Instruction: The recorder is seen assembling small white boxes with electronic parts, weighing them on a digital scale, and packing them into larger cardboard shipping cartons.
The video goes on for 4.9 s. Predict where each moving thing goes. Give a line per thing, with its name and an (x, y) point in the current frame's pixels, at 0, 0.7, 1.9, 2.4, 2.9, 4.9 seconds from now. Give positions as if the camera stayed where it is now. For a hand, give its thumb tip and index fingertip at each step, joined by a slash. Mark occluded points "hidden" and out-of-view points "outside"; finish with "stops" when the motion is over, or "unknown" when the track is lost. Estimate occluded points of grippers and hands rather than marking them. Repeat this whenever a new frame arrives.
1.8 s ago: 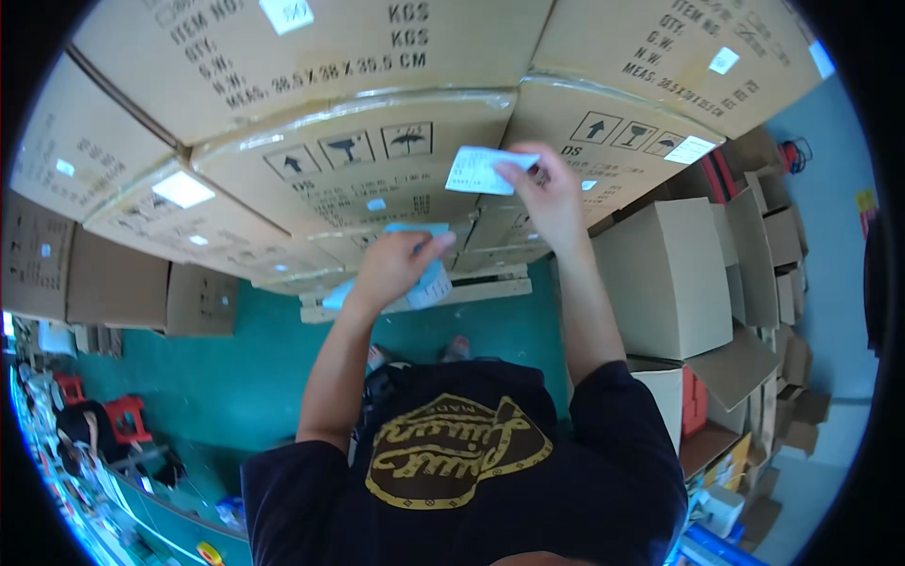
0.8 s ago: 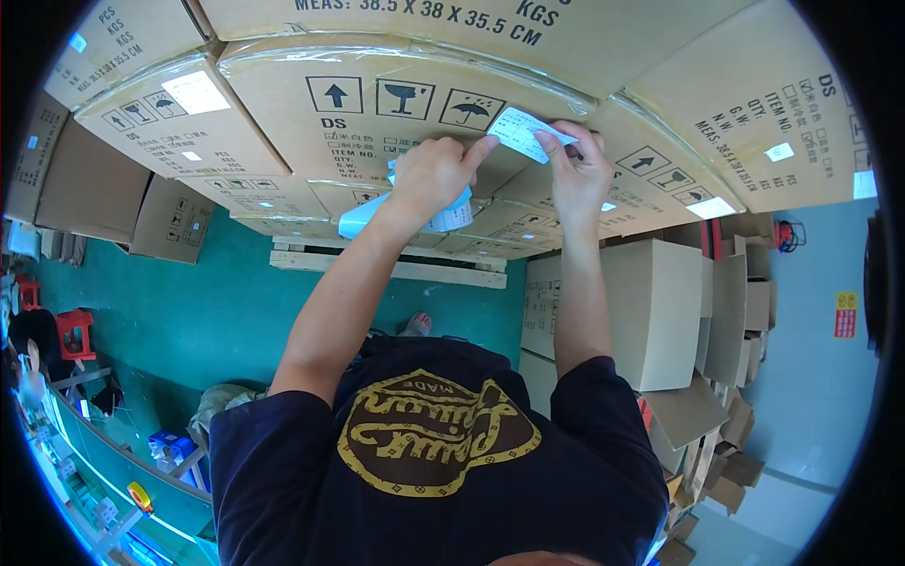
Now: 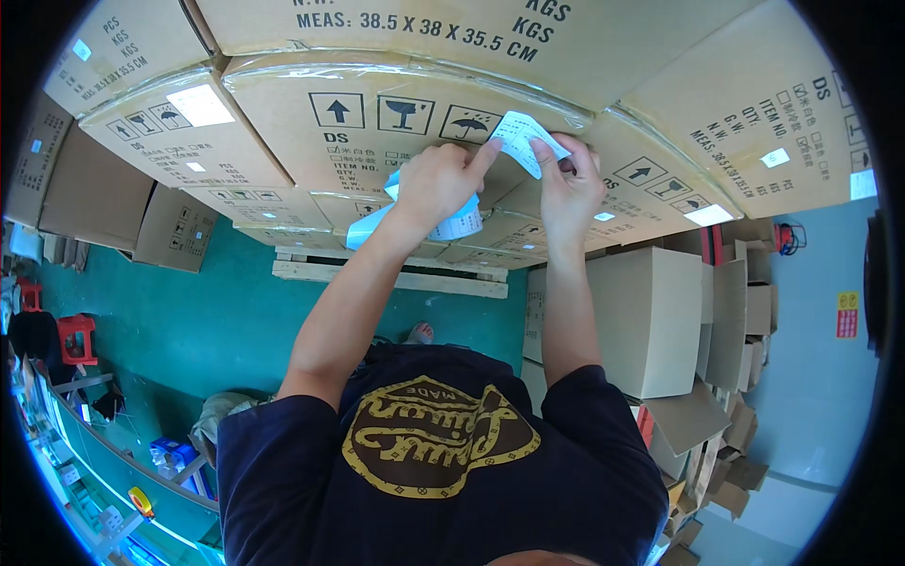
roll of labels on blue backing: (451, 218) (453, 210) (337, 289) (299, 340) (287, 355) outside
white printed label: hidden hidden (332, 275) hidden hidden outside
left hand: (500, 144)/(473, 190) (496, 130)/(472, 180) (331, 316)/(287, 266) (308, 341)/(283, 322) (296, 357)/(274, 343) outside
right hand: (534, 142)/(550, 136) (597, 144)/(638, 161) (373, 306)/(383, 261) (306, 335)/(295, 315) (306, 336)/(297, 327) outside

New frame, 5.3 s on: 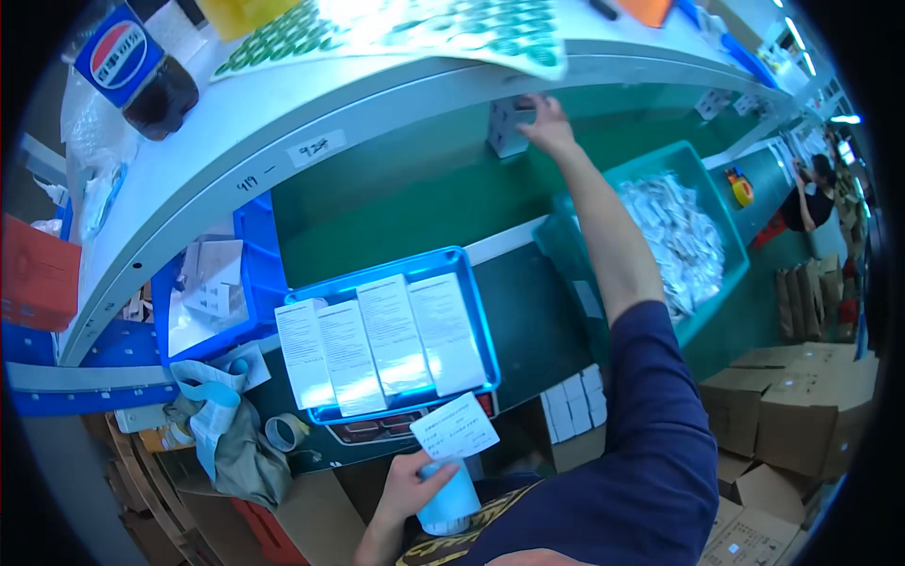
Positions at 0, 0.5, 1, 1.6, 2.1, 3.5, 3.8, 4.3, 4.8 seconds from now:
roll of labels on blue backing: (448, 498) (436, 495) (537, 498) (700, 523) (733, 508) (678, 480) (666, 481) (657, 484) (657, 484)
white printed label: (455, 427) (450, 421) (578, 422) (709, 529) (712, 535) (636, 507) stops
small white product box: (511, 126) (516, 164) (600, 312) hidden hidden hidden hidden hidden hidden
left hand: (453, 466)/(453, 450) (445, 463)/(448, 445) (546, 459)/(552, 448) (707, 522)/(706, 517) (720, 524)/(718, 523) (665, 480)/(652, 491) (655, 486)/(646, 499) (646, 493)/(640, 505) (646, 494)/(640, 507)
right hand: (521, 126)/(527, 97) (521, 184)/(521, 165) (606, 370)/(617, 343) (707, 539)/(711, 535) (707, 544)/(705, 548) (635, 506)/(632, 511) stops

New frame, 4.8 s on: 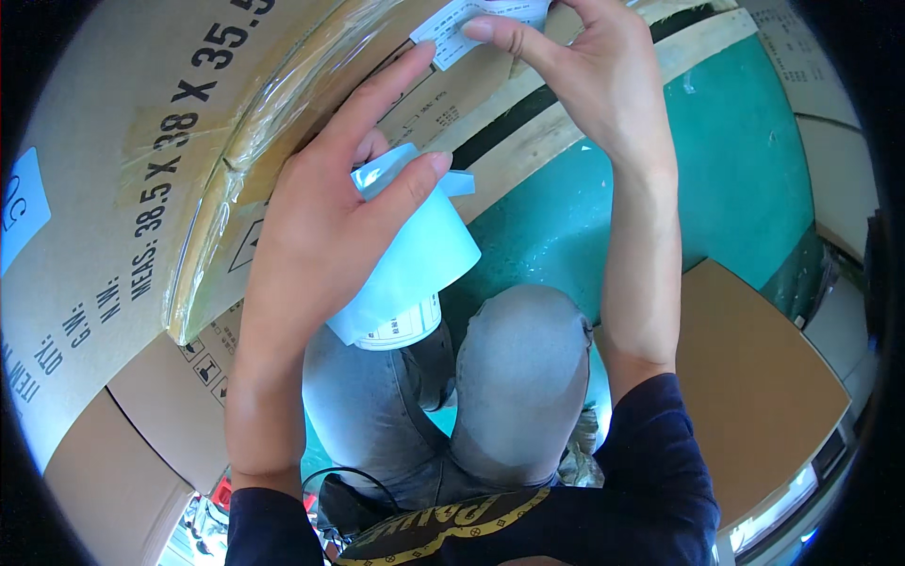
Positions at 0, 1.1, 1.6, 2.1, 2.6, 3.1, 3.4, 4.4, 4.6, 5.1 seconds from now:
roll of labels on blue backing: (402, 266) (387, 289) (400, 308) (420, 282) (415, 284) (426, 278) (419, 269) (392, 256) (383, 248) (343, 279)
white printed label: (474, 24) (530, 20) outside outside outside outside outside outside outside outside
left hand: (440, 169)/(417, 65) (445, 199)/(434, 89) (461, 180)/(447, 8) (477, 131)/outside (469, 129)/outside (478, 122)/outside (468, 109)/outside (409, 148)/(398, 20) (408, 147)/(396, 19) (373, 185)/(332, 51)
right hand: (483, 26)/(511, 2) (518, 32)/outside outside outside unknown

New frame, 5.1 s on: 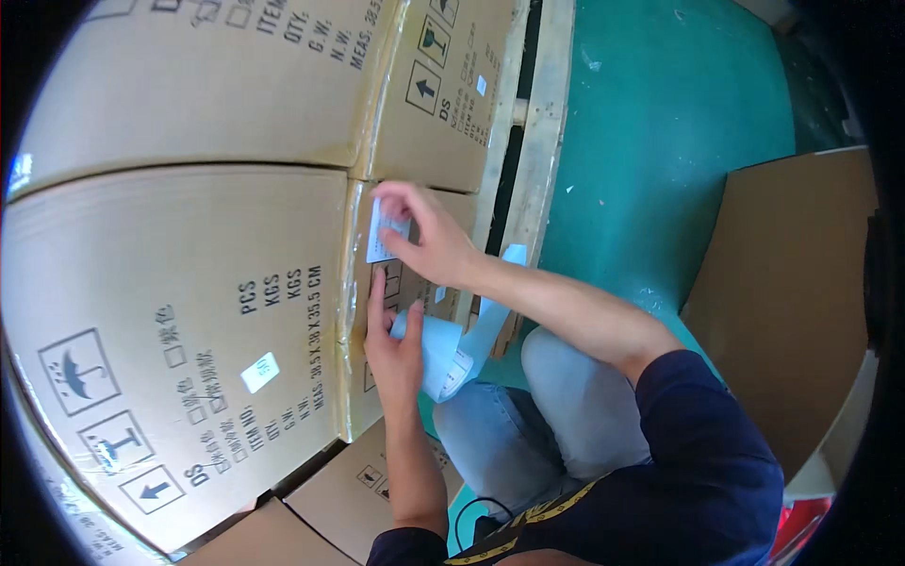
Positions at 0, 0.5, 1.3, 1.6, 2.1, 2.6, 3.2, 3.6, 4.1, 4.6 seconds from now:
roll of labels on blue backing: (438, 355) outside hidden hidden hidden hidden hidden hidden hidden hidden

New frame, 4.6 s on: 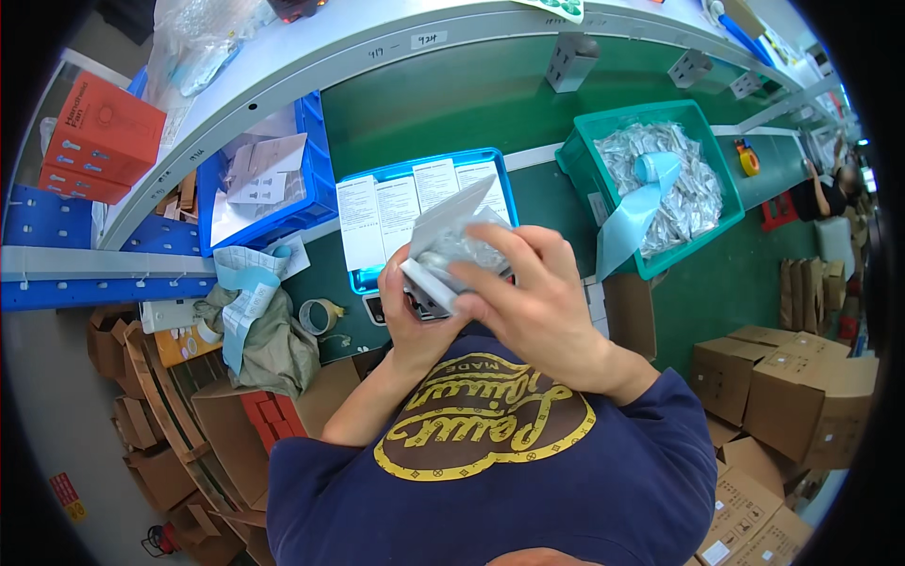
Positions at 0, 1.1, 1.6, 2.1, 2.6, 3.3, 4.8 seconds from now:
small white product box: (450, 263) (473, 337) (406, 223) (408, 211) stops
small white product box: (571, 64) (571, 64) (571, 64) (571, 64) (581, 61) (521, 205) (544, 300)
white cable in clear bag: hidden hidden hidden (606, 167) (648, 150) (527, 200) hidden
left hand: (485, 300)/(406, 256) (463, 341)/(438, 283) (389, 178)/(382, 161) (502, 111)/(470, 81) (544, 93)/(524, 57) (515, 259)/(453, 186) (507, 296)/(490, 246)
right hand: (478, 294)/(485, 267) (487, 312)/(456, 295) (424, 156)/(419, 152) (612, 173)/(612, 172) (660, 154)/(666, 140) (543, 252)/(582, 189) (564, 250)/(557, 245)

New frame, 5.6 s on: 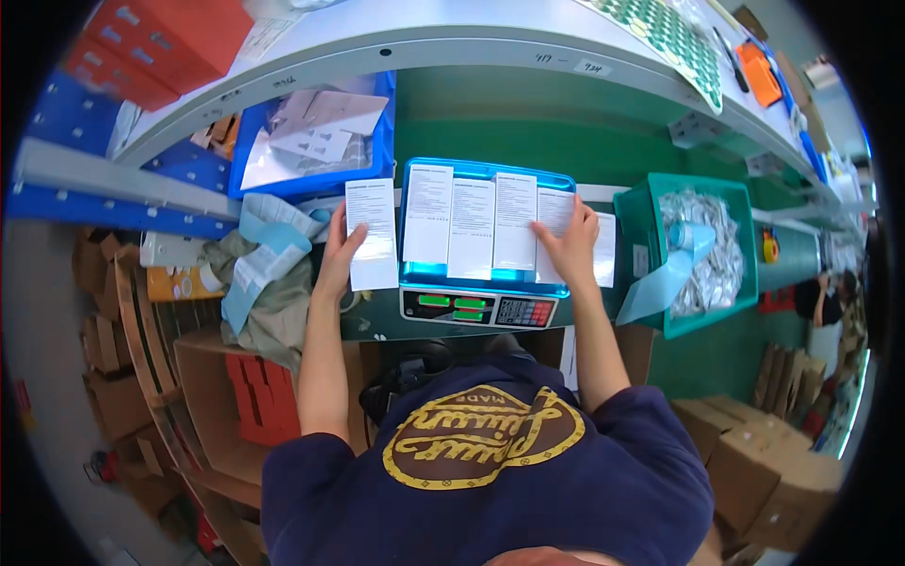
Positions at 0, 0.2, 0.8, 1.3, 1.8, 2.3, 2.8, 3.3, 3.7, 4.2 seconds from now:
small white product box: (372, 233) (396, 210) (401, 221) (453, 299) (586, 363) (603, 322) (606, 319) (616, 321) (610, 320) (673, 382)
row of four white product boxes: (492, 225) (504, 229) (510, 240) (563, 375) (616, 411) (598, 372) (596, 361) (602, 360) (590, 355) (655, 407)
open cardboard carton of white boxes: (622, 357) (622, 357) (622, 357) (622, 357) (622, 357) (622, 357) (622, 357) (603, 364) (583, 360) (633, 407)
left hand: (365, 232)/(349, 202) (389, 196)/(380, 170) (415, 204)/(402, 197) (434, 338)/(435, 297) (600, 381)/(598, 364) (619, 324)/(615, 316) (623, 320)/(626, 314) (602, 313)/(615, 302) (587, 306)/(590, 299) (669, 371)/(669, 365)
right hand: (531, 225)/(571, 195) (556, 229)/(585, 216) (567, 237)/(584, 238) (644, 422)/(653, 410) (650, 442)/(653, 440) (611, 407)/(609, 412) (603, 394)/(602, 398) (573, 405)/(562, 411) (560, 411)/(550, 415) (637, 456)/(626, 457)

